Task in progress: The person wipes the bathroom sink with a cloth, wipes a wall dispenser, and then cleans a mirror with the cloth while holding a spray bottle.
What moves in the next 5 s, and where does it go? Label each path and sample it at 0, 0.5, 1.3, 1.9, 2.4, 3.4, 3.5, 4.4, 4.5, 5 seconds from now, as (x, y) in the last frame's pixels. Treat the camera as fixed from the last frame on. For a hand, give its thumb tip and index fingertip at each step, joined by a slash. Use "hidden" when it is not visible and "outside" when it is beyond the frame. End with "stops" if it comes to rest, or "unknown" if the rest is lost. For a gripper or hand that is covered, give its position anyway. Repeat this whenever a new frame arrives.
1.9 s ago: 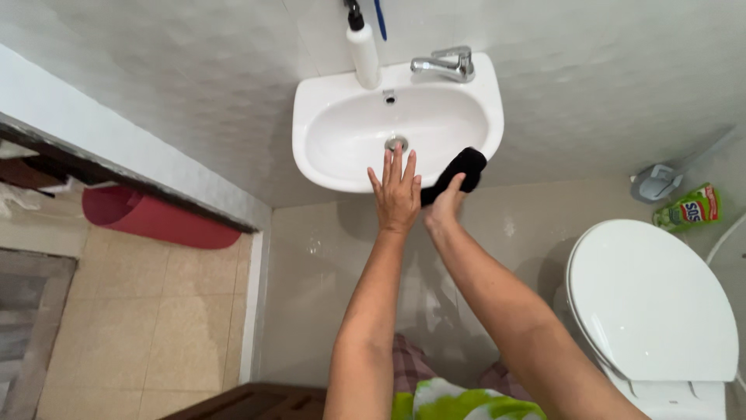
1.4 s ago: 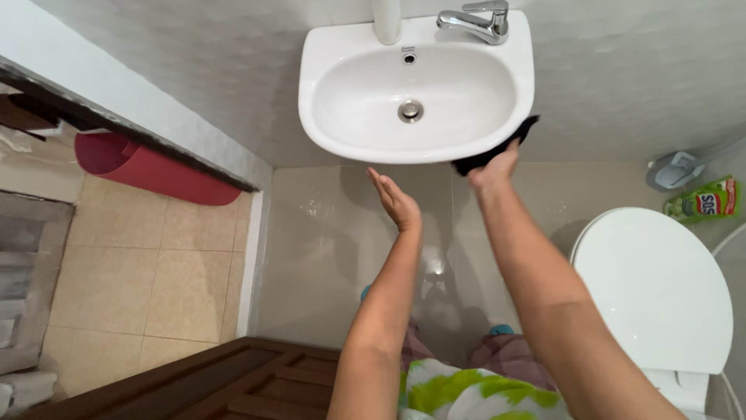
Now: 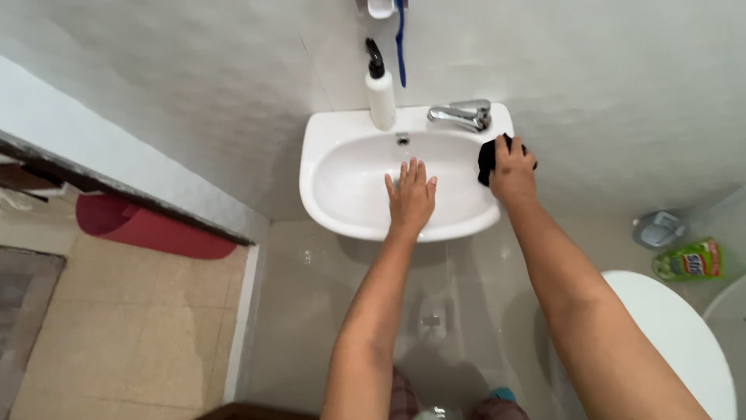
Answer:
black cloth: (497, 157) (447, 179) (417, 198) (411, 195) (419, 198) (437, 168) (437, 168) (437, 168) (437, 168) (425, 169)
chrome faucet lever: (471, 105) (471, 105) (471, 105) (471, 105) (471, 105) (425, 96) (432, 93) (477, 103) (477, 107) (467, 111)
left hand: (434, 180)/(420, 164) (397, 185)/(387, 170) (375, 162)/(371, 148) (372, 162)/(370, 150) (375, 158)/(372, 146) (388, 153)/(386, 133) (387, 156)/(386, 137) (403, 160)/(402, 137) (405, 162)/(403, 137) (388, 180)/(385, 159)
right hand: (491, 174)/(500, 136) (449, 179)/(446, 165) (406, 195)/(403, 186) (401, 199)/(391, 179) (411, 192)/(413, 188) (440, 115)/(446, 115) (450, 114)/(454, 111) (485, 117)/(489, 93) (481, 124)/(487, 100) (424, 172)/(430, 159)

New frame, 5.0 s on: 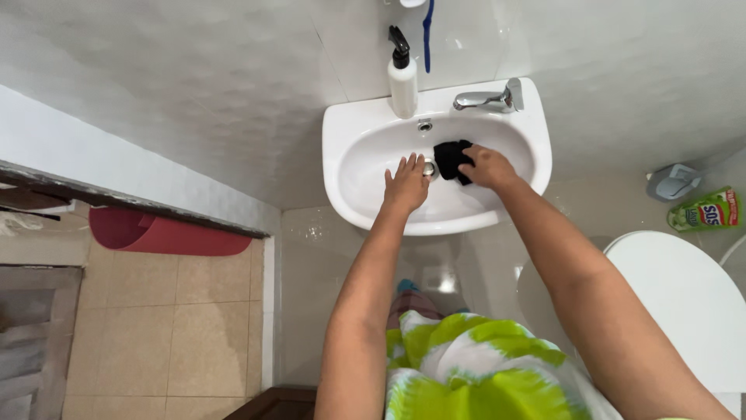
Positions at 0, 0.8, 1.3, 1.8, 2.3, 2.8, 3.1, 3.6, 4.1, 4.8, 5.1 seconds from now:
black cloth: (453, 160) (450, 175) (448, 165) (463, 170) (419, 202) (456, 145) (438, 158) (445, 171) (473, 130) (472, 153) (458, 176)
left hand: (427, 178)/(421, 156) (413, 175)/(409, 156) (410, 174)/(405, 154) (408, 179)/(403, 161) (405, 179)/(400, 162) (411, 175)/(406, 157) (411, 176)/(406, 158) (410, 177)/(406, 160) (410, 176)/(406, 157) (408, 183)/(403, 165) (407, 185)/(402, 167)
right hand: (462, 165)/(466, 151) (457, 177)/(449, 162) (456, 156)/(451, 150) (456, 175)/(457, 161) (416, 206)/(411, 189) (452, 138)/(461, 133) (440, 151)/(439, 145) (439, 165)/(450, 150) (441, 149)/(436, 123) (466, 177)/(447, 160) (441, 187)/(440, 156)

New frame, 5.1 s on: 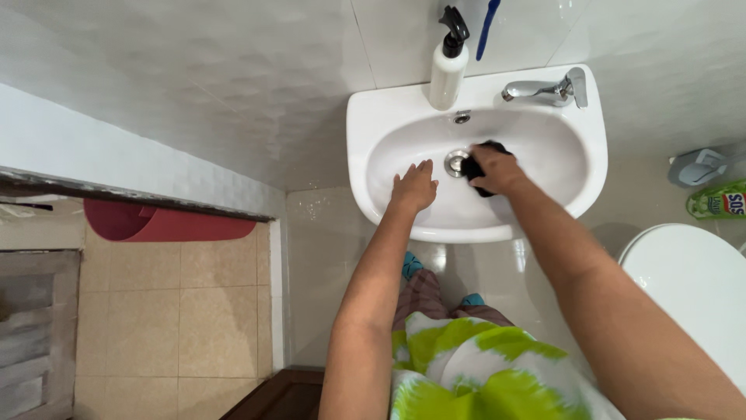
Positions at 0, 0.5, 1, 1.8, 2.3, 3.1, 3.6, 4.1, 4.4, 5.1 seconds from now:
black cloth: (484, 167) (453, 188) (436, 184) (514, 171) (436, 157) (497, 172) (443, 171) (499, 183) (436, 175) (505, 163)
left hand: (435, 182)/(428, 161) (428, 175)/(420, 155) (423, 162)/(420, 145) (428, 177)/(422, 160) (417, 171)/(414, 155) (431, 178)/(423, 161) (423, 176)/(418, 158) (428, 180)/(419, 162) (423, 180)/(416, 162) (441, 178)/(432, 158)
right hand: (472, 183)/(471, 148) (433, 208)/(436, 185) (415, 196)/(406, 179) (489, 193)/(492, 164) (422, 182)/(426, 153) (477, 191)/(479, 165) (429, 192)/(431, 165) (487, 198)/(492, 172) (422, 204)/(421, 178) (481, 192)/(483, 160)

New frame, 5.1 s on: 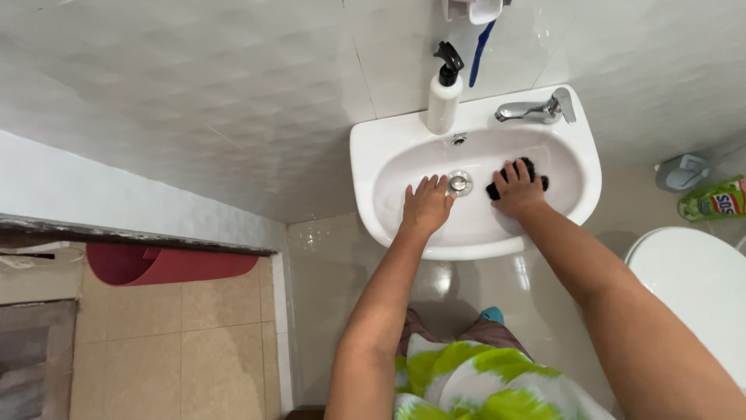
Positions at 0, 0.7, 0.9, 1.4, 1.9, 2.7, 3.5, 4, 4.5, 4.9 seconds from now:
black cloth: (518, 177) (461, 185) (464, 212) (495, 179) (489, 200) (502, 218) (502, 218) (502, 218) (479, 203) (487, 189)
chrome faucet lever: (564, 104) (564, 104) (564, 104) (564, 104) (564, 104) (598, 105) (568, 102) (560, 111) (554, 104) (554, 104)
left hand: (453, 195)/(442, 177) (446, 204)/(438, 184) (443, 197)/(434, 180) (444, 196)/(435, 180) (450, 193)/(439, 175) (490, 167)/(482, 142) (492, 140)/(503, 98) (494, 161)/(502, 118) (431, 184)/(429, 165) (439, 202)/(439, 185)
right hand: (491, 208)/(491, 177) (446, 208)/(446, 183) (462, 224)/(447, 202) (494, 203)/(499, 187) (492, 205)/(500, 187) (584, 106)/(579, 113) (539, 112)/(542, 113) (535, 104)/(531, 122) (478, 210)/(473, 181) (493, 204)/(482, 179)

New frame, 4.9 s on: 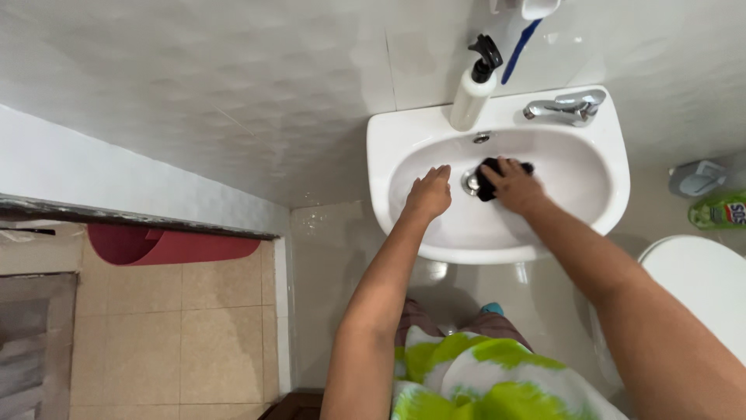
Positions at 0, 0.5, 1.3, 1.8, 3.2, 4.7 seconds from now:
black cloth: (498, 177) (425, 197) (429, 223) (538, 198) (529, 171) hidden
left hand: (446, 189)/(446, 172) (400, 158)/(404, 144) (397, 157)/(397, 142) (425, 161)/(426, 145) (502, 168)/(502, 159) (501, 153)/(500, 148)
right hand: (500, 194)/(490, 168) (424, 213)/(417, 185) (434, 225)/(418, 201) (521, 212)/(518, 193) (529, 175)/(523, 143) (508, 144)/(511, 139)

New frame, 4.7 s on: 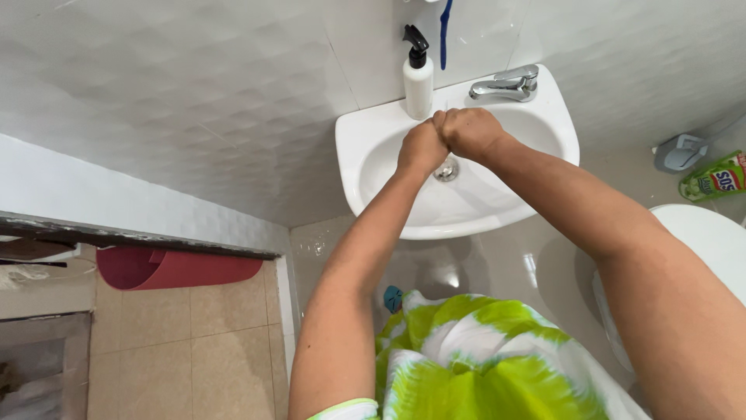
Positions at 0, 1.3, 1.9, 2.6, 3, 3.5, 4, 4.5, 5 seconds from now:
black cloth: hidden hidden hidden (441, 137) (444, 150) (483, 124) (499, 112) outside outside
left hand: (443, 137)/(443, 134) (445, 157)/(440, 159) (428, 141)/(426, 147) (433, 148)/(420, 138) (427, 132)/(428, 133) (450, 109)/(453, 121) (456, 88)/(464, 87) (400, 16)/(402, 10) outside
right hand: (450, 129)/(451, 125) (444, 133)/(448, 135) (446, 175)/(449, 169) (448, 130)/(435, 118) (453, 121)/(449, 127) (501, 106)/(498, 97) (507, 143)/(509, 84) outside outside

